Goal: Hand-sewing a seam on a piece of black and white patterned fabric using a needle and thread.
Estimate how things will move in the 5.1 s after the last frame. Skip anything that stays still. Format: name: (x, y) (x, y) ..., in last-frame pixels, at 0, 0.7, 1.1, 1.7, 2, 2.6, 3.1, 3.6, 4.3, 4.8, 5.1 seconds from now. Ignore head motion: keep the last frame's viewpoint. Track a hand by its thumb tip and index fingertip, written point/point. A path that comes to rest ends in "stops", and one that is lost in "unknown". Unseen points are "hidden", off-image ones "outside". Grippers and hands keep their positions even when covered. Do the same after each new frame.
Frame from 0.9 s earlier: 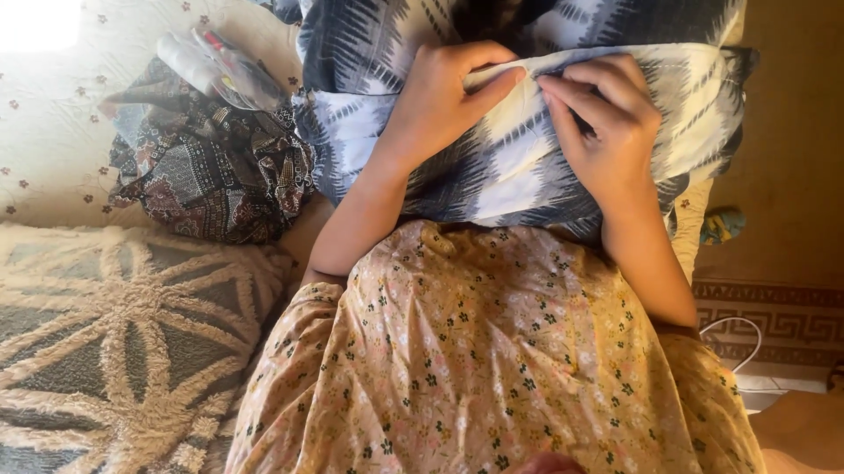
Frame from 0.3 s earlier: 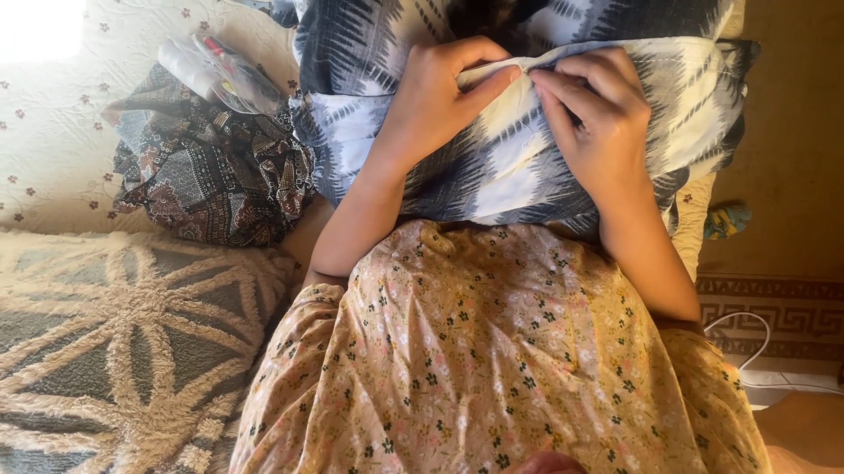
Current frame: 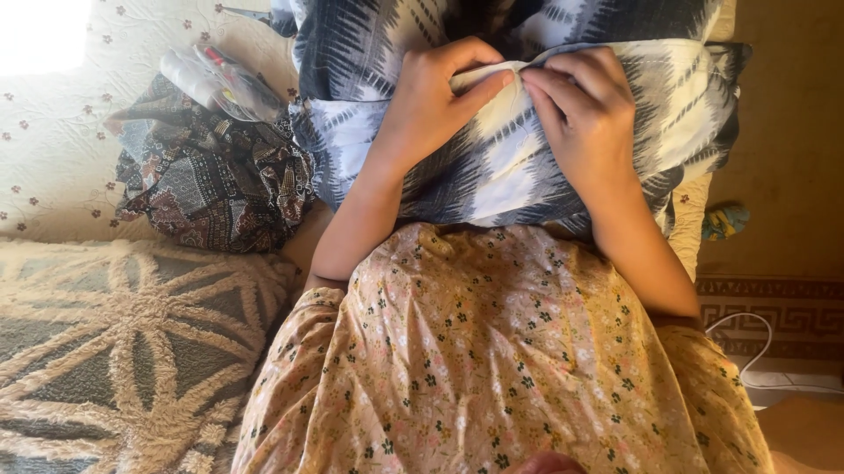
sewing needle with thread: (518, 74) (523, 79) (524, 79) (525, 82) (526, 82) (526, 81) (525, 82) (526, 84) (527, 95) stops
left hand: (507, 78)/(501, 67) (503, 87)/(499, 71) (500, 89)/(497, 69) (492, 93)/(488, 77) (489, 91)/(490, 78) (491, 86)/(484, 66) (517, 100)/(508, 69) (513, 94)/(506, 79) (511, 103)/(510, 89) (512, 106)/(513, 94) (513, 109)/(514, 98)
right hand: (525, 78)/(527, 67) (532, 77)/(531, 70) (530, 77)/(530, 72) (532, 81)/(533, 74) (534, 80)/(534, 74) (534, 83)/(534, 74) (533, 84)/(535, 74) (535, 83)/(535, 77) (536, 91)/(534, 84) stops

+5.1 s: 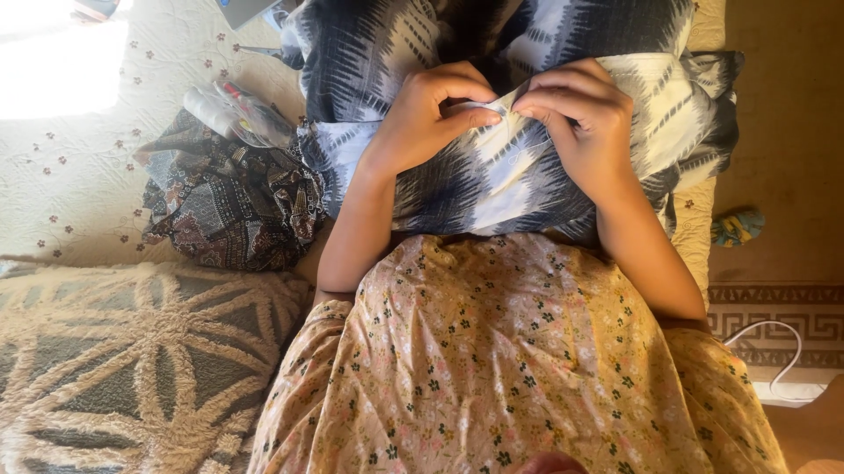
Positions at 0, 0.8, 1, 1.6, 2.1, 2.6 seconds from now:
sewing needle with thread: (509, 109) (509, 117) (508, 119) (512, 114) (505, 130) (510, 132)
right hand: (519, 105)/(516, 97) (515, 110)/(514, 105) (511, 115)/(515, 103) (514, 109)/(517, 98) (507, 135)/(525, 118) (517, 152)/(519, 137)

